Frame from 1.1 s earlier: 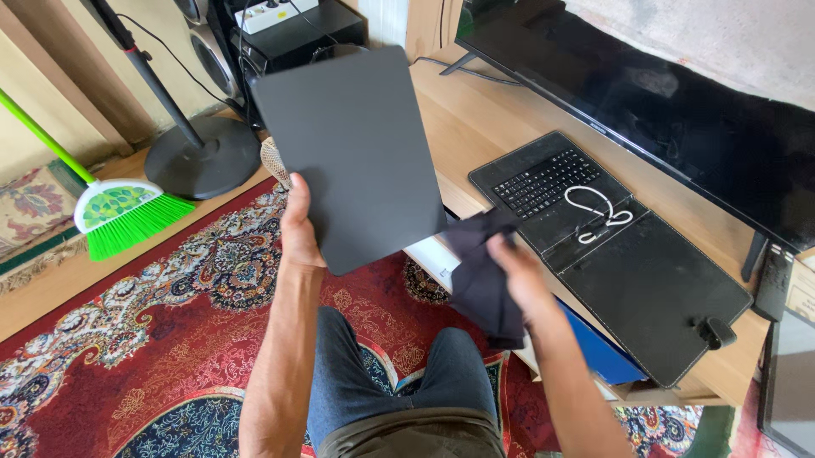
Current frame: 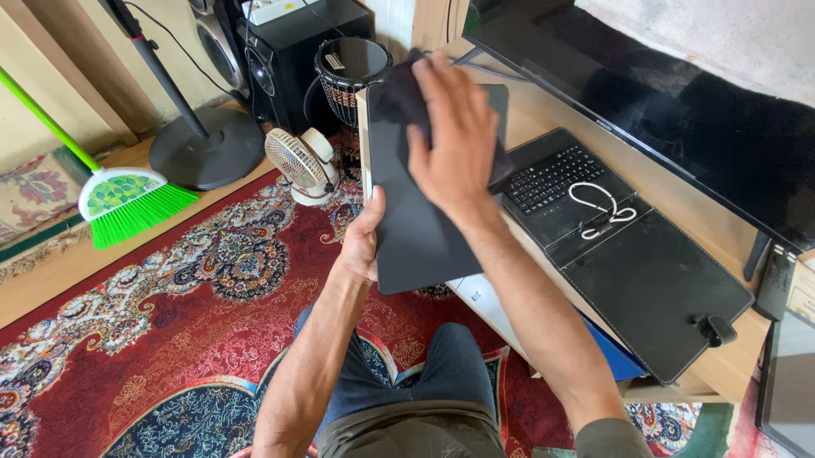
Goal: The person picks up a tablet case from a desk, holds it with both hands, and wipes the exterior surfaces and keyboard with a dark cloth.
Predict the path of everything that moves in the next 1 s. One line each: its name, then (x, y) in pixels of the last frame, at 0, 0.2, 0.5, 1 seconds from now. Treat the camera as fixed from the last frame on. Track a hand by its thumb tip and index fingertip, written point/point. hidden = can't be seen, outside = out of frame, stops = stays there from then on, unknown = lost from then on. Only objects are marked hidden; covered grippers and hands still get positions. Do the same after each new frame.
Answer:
dark gray tablet case: (430, 191) (424, 197) (409, 199) (394, 211)
dark cloth: (410, 104) (387, 131) (374, 204) (429, 290)
left hand: (375, 190)/(410, 193) (367, 189)/(407, 192) (361, 205)/(385, 193) (338, 208)/(371, 206)
right hand: (421, 123)/(431, 61) (391, 155)/(395, 101) (387, 221)/(378, 180) (428, 276)/(425, 250)

